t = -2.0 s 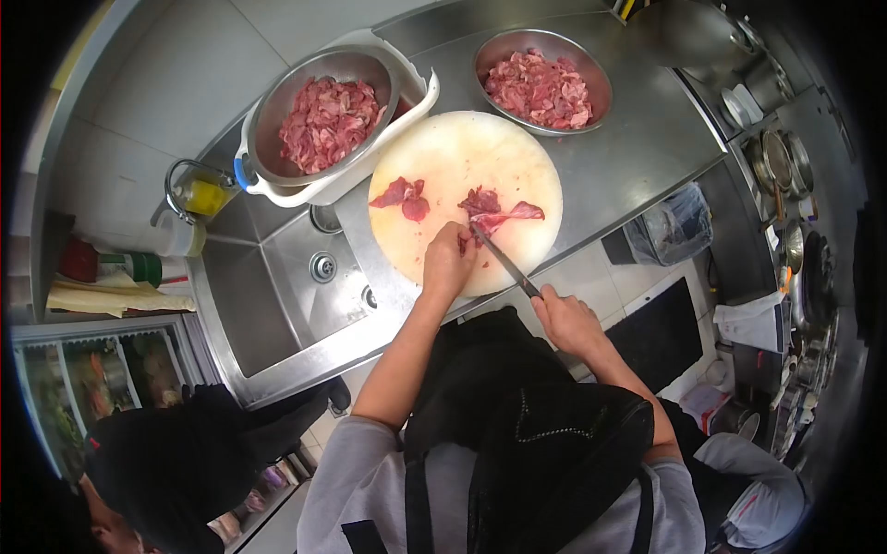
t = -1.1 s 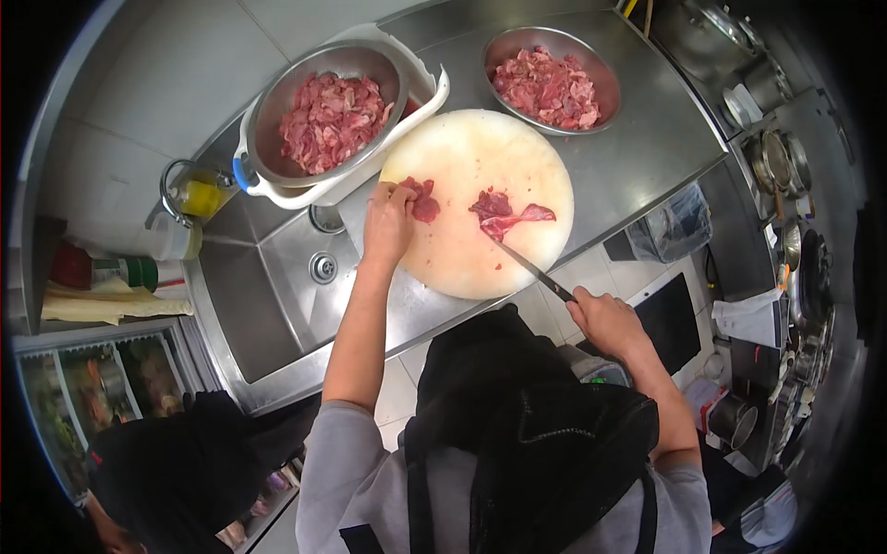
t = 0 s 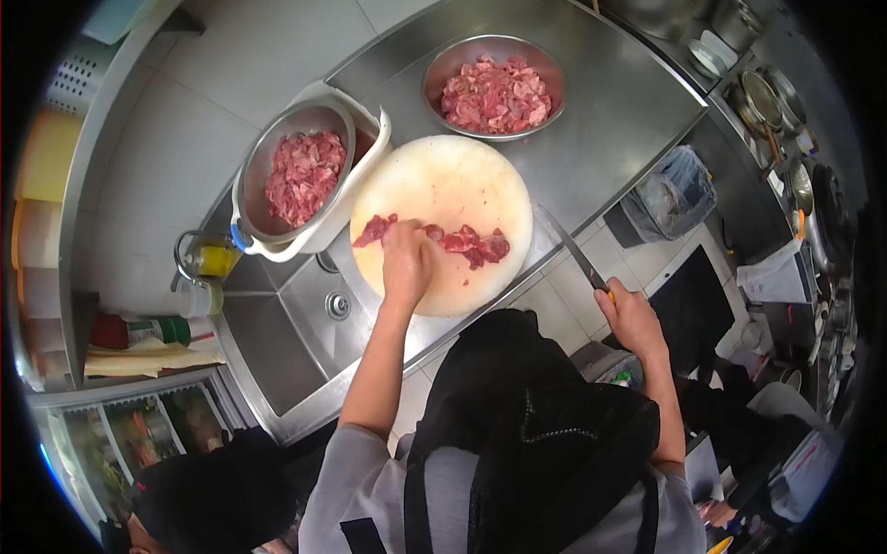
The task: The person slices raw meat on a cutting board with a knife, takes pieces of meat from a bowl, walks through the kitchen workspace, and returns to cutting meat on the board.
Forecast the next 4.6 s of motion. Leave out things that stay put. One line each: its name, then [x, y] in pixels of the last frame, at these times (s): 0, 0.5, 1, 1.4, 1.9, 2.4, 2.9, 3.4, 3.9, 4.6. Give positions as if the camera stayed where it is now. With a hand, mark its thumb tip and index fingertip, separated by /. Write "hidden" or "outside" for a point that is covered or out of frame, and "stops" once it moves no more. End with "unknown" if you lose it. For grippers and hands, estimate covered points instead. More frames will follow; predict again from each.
kitchen knife with yellow handle: [585, 265] [581, 265] [585, 255] [564, 248] [508, 257] [510, 279] [504, 267] [498, 262] [504, 270] [504, 259]
dark red piece of meat: [474, 245] [486, 248] [487, 234] [481, 229] [472, 234] [468, 239] [461, 239] [459, 237] stops
left hand: [425, 245]/[424, 231] [465, 251]/[474, 237] [475, 236]/[474, 248] [474, 249]/[473, 262] [443, 254]/[446, 263] [452, 262]/[444, 267] [452, 270]/[444, 275] [436, 265]/[431, 271] [442, 276]/[438, 276] [430, 281]/[429, 280]
right hand: [599, 296]/[610, 297] [597, 301]/[609, 301] [597, 292]/[608, 294] [582, 286]/[592, 284] [533, 278]/[544, 273] [540, 301]/[538, 291] [532, 288]/[535, 280] [520, 286]/[533, 283] [524, 288]/[533, 284] [526, 279]/[540, 276]

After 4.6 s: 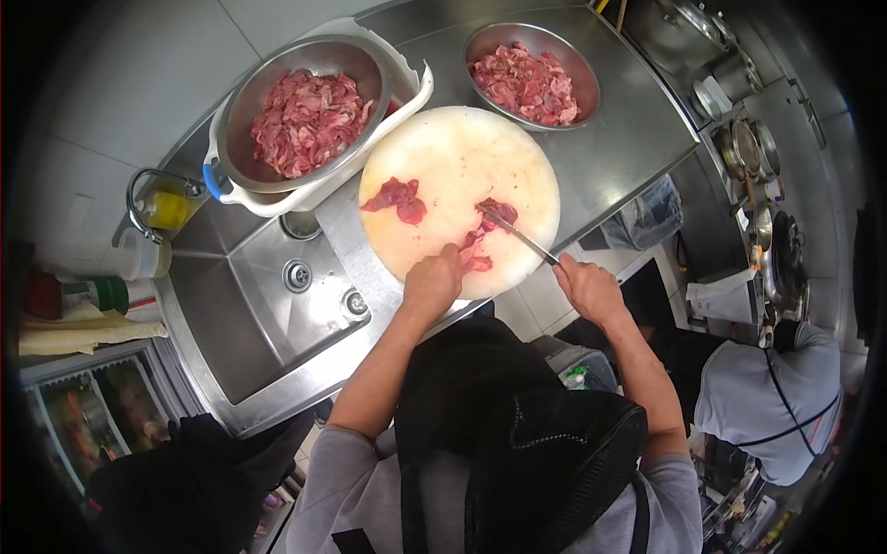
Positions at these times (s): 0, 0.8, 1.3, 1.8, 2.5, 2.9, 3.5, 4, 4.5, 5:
kitchen knife with yellow handle: [536, 248] [527, 240] [531, 234] [533, 262] [538, 242] [531, 256] [548, 244] [556, 225] [493, 275] [485, 283]
dark red piece of meat: [495, 215] [480, 210] [485, 210] [480, 217] [490, 211] [482, 215] [504, 194] stops
fatty strip of meat: hidden hidden hidden hidden hidden hidden [436, 265] [440, 227] [438, 246] [442, 237]
left hand: [456, 261]/[451, 259] [453, 265]/[445, 263] [442, 263]/[435, 264] [444, 265]/[437, 263] [441, 276]/[437, 272] [442, 275]/[436, 272] [419, 281]/[417, 276] [435, 231]/[443, 229] [433, 268]/[418, 263] [438, 267]/[433, 261]
right hand: [559, 270]/[569, 269] [548, 258]/[553, 254] [553, 254]/[564, 259] [551, 279]/[560, 276] [558, 260]/[568, 254] [554, 279]/[565, 278] [566, 265]/[577, 265] [578, 256]/[585, 261] [520, 302]/[529, 298] [509, 307]/[520, 301]

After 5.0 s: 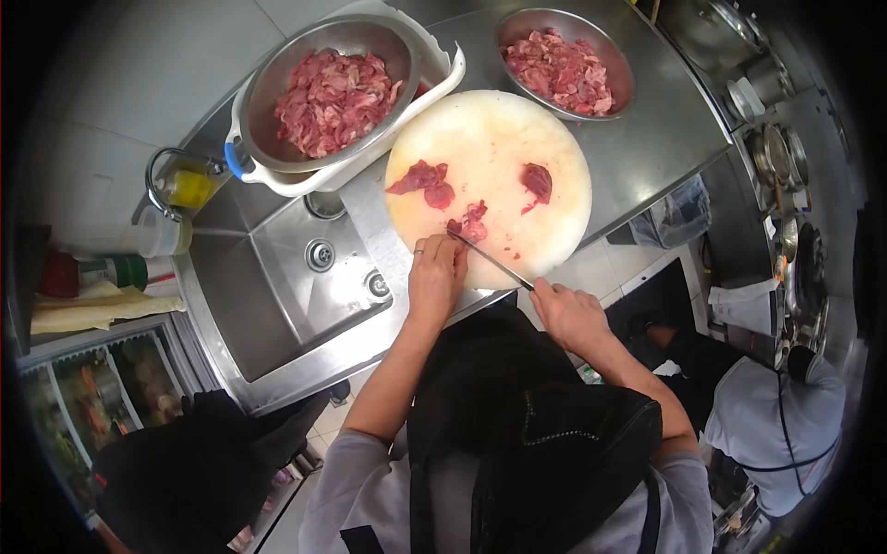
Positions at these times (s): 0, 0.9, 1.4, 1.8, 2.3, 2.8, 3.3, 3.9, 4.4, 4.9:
kitchen knife with yellow handle: [511, 274] [513, 271] [526, 281] [595, 268] [657, 298] [654, 282] [606, 239] [585, 255] [559, 260] [561, 249]
dark red piece of meat: [536, 181] [536, 181] [536, 181] [536, 181] [536, 181] [538, 190] [434, 184] [429, 173] stops
fatty strip of meat: [470, 224] [471, 222] [473, 225] [480, 213] [577, 48] hidden hidden hidden hidden hidden
handful of raw meat slices: hidden hidden hidden hidden hidden hidden hidden [303, 113] [314, 102] [286, 76]
left hand: [463, 255]/[459, 248] [463, 247]/[461, 240] [444, 245]/[439, 246] [483, 223]/[491, 207] [575, 43]/[579, 35] [546, 194]/[560, 180] [453, 190]/[442, 157] [305, 111]/[299, 96] [318, 116]/[312, 94] [268, 46]/[285, 49]
right hand: [534, 300]/[545, 295] [535, 295]/[539, 289] [562, 312]/[571, 311] [622, 305]/[628, 306] [662, 330]/[665, 335] [660, 314]/[663, 316] [627, 281]/[635, 281] [605, 297]/[616, 298] [573, 303]/[587, 309] [577, 296]/[594, 300]

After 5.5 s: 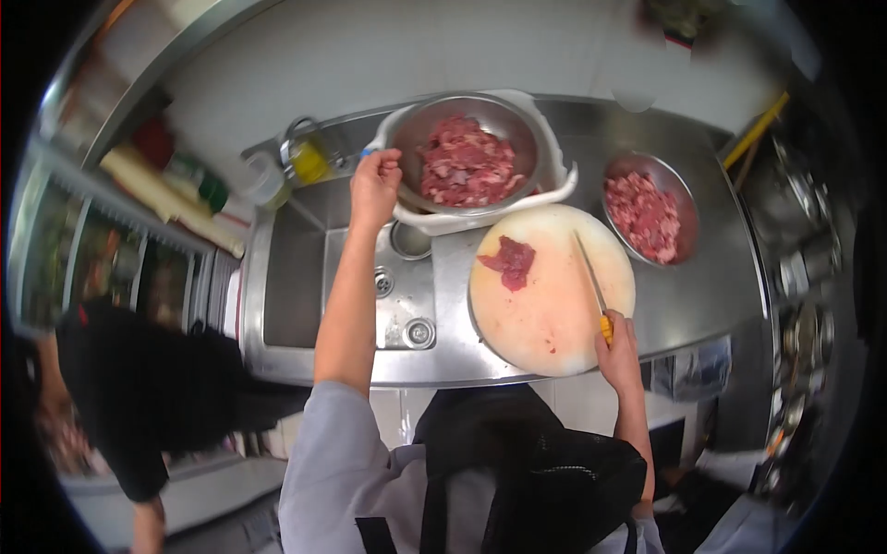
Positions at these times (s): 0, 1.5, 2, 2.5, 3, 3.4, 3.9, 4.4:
left hand: [396, 168]/[396, 156] outside outside outside outside outside outside outside
right hand: [601, 338]/[607, 316] [306, 522]/[303, 516] outside outside outside outside outside outside

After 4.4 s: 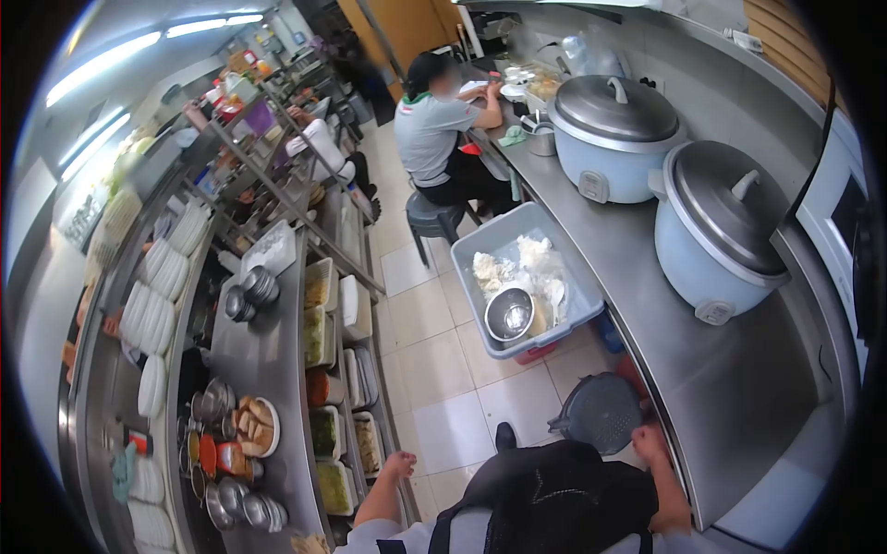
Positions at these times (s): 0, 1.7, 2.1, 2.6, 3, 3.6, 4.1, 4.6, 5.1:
left hand: [418, 461]/[416, 460] [508, 509]/[510, 507] outside unknown
right hand: [632, 434]/[632, 438] outside outside unknown

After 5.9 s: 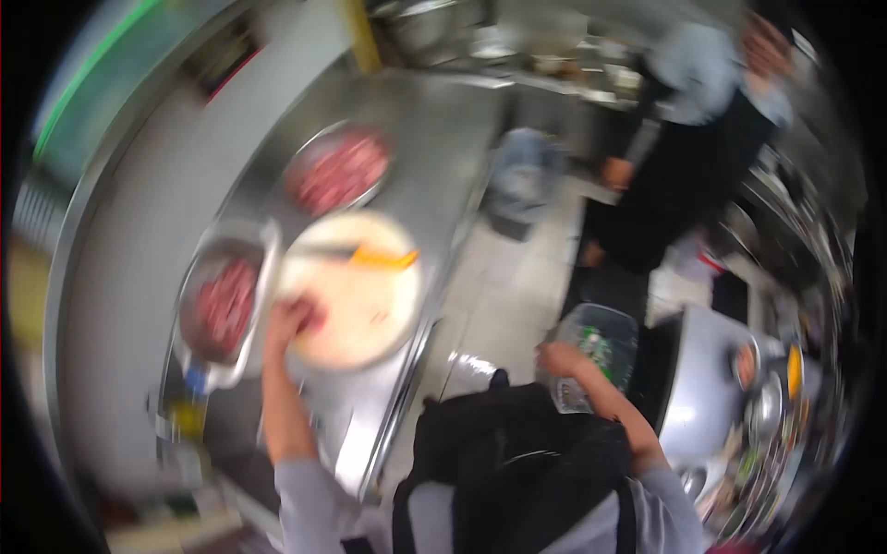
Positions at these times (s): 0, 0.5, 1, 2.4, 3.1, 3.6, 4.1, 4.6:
kitchen knife with yellow handle: [353, 256] [353, 256] [353, 269] [382, 268] [391, 284] [399, 293] [361, 278] [366, 289]
pink raw meat slices: hidden hidden [216, 299] [226, 277] [266, 185] hidden hidden hidden
handful of raw meat slices: hidden hidden hidden hidden hidden [220, 319] [193, 297] hidden
left hand: [310, 305]/[313, 310] [221, 322]/[216, 313] [219, 295]/[211, 284] [227, 272]/[227, 264] [263, 192]/[254, 185] [221, 319]/[214, 311] [187, 300]/[184, 289] [280, 305]/[274, 283]
right hand: [539, 360]/[539, 352] [401, 290]/[392, 272] [395, 290]/[377, 266] [419, 301]/[418, 279] [433, 316]/[428, 295] [447, 325]/[445, 302] [411, 307]/[402, 281] [413, 297]/[419, 255]

